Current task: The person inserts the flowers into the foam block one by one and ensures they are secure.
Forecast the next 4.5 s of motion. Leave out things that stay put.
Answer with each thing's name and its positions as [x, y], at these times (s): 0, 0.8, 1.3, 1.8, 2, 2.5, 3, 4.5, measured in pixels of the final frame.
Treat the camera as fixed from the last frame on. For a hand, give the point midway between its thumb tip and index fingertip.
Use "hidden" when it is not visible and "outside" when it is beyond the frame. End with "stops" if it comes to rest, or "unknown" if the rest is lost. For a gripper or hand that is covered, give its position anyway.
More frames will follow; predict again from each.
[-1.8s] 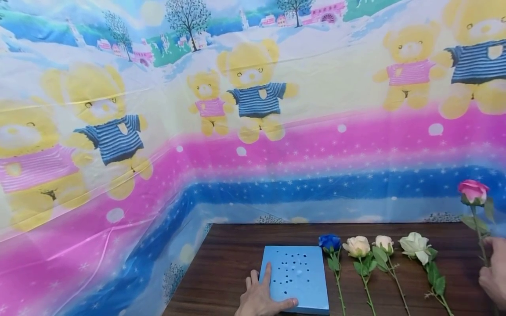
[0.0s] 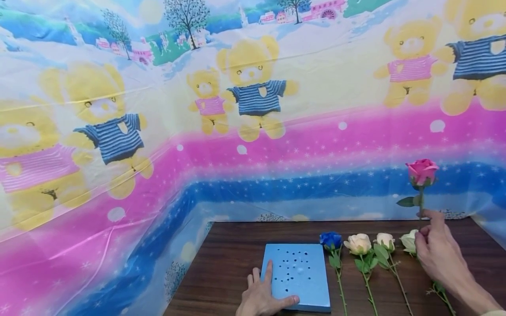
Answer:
pink rose: [421, 202] [363, 196] [334, 198] [320, 199] [315, 200] [308, 203] [304, 203] [291, 206]
right hand: [407, 218] [353, 211] [323, 213] [310, 212] [305, 214] [300, 216] [293, 217] [282, 218]

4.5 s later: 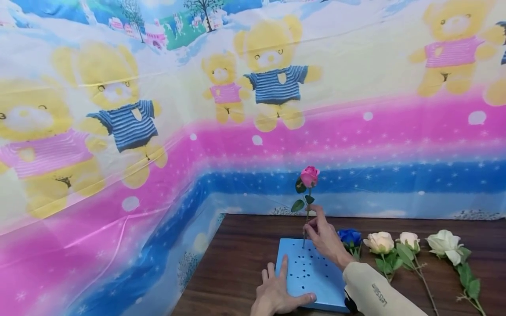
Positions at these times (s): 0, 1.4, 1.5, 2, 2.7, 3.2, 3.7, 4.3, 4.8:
pink rose: [308, 202] [305, 204] [306, 203] [294, 204] [298, 198] stops
right hand: [298, 214] [295, 216] [295, 217] [292, 219] [305, 215] [308, 211] [318, 202] [351, 197] [396, 199]

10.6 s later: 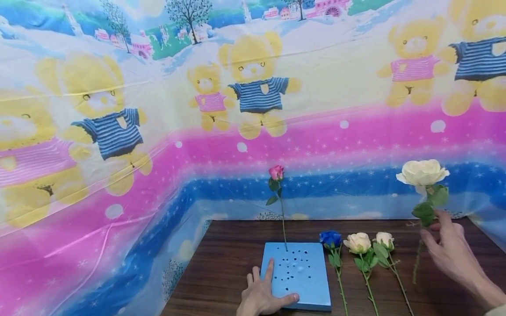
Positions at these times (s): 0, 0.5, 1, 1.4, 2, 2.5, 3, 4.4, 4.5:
large white rose: [425, 215] [410, 206] [385, 201] [370, 198] [346, 199] [332, 201] [319, 203] [305, 204] [305, 204]
right hand: [412, 215] [397, 208] [374, 201] [360, 198] [337, 199] [323, 200] [311, 202] [297, 205] [296, 204]

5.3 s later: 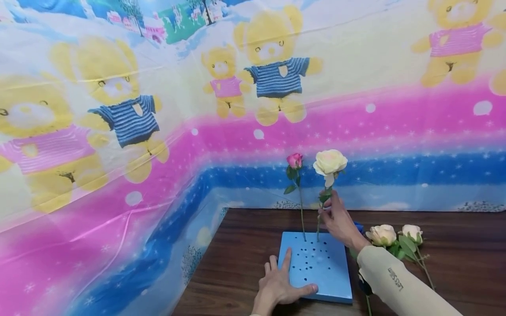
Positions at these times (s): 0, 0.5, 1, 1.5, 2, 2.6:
right hand: [313, 201] [317, 201] [324, 201] [334, 198] [356, 194] [396, 201]

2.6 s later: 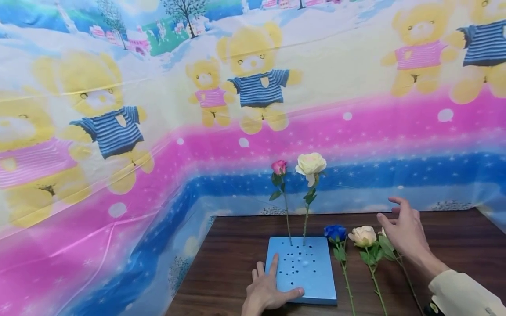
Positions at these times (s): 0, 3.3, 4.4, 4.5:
small pale peach rose: [398, 259] [412, 244] [414, 218] [413, 216]
right hand: [374, 202] [395, 252] [395, 219] [392, 218]

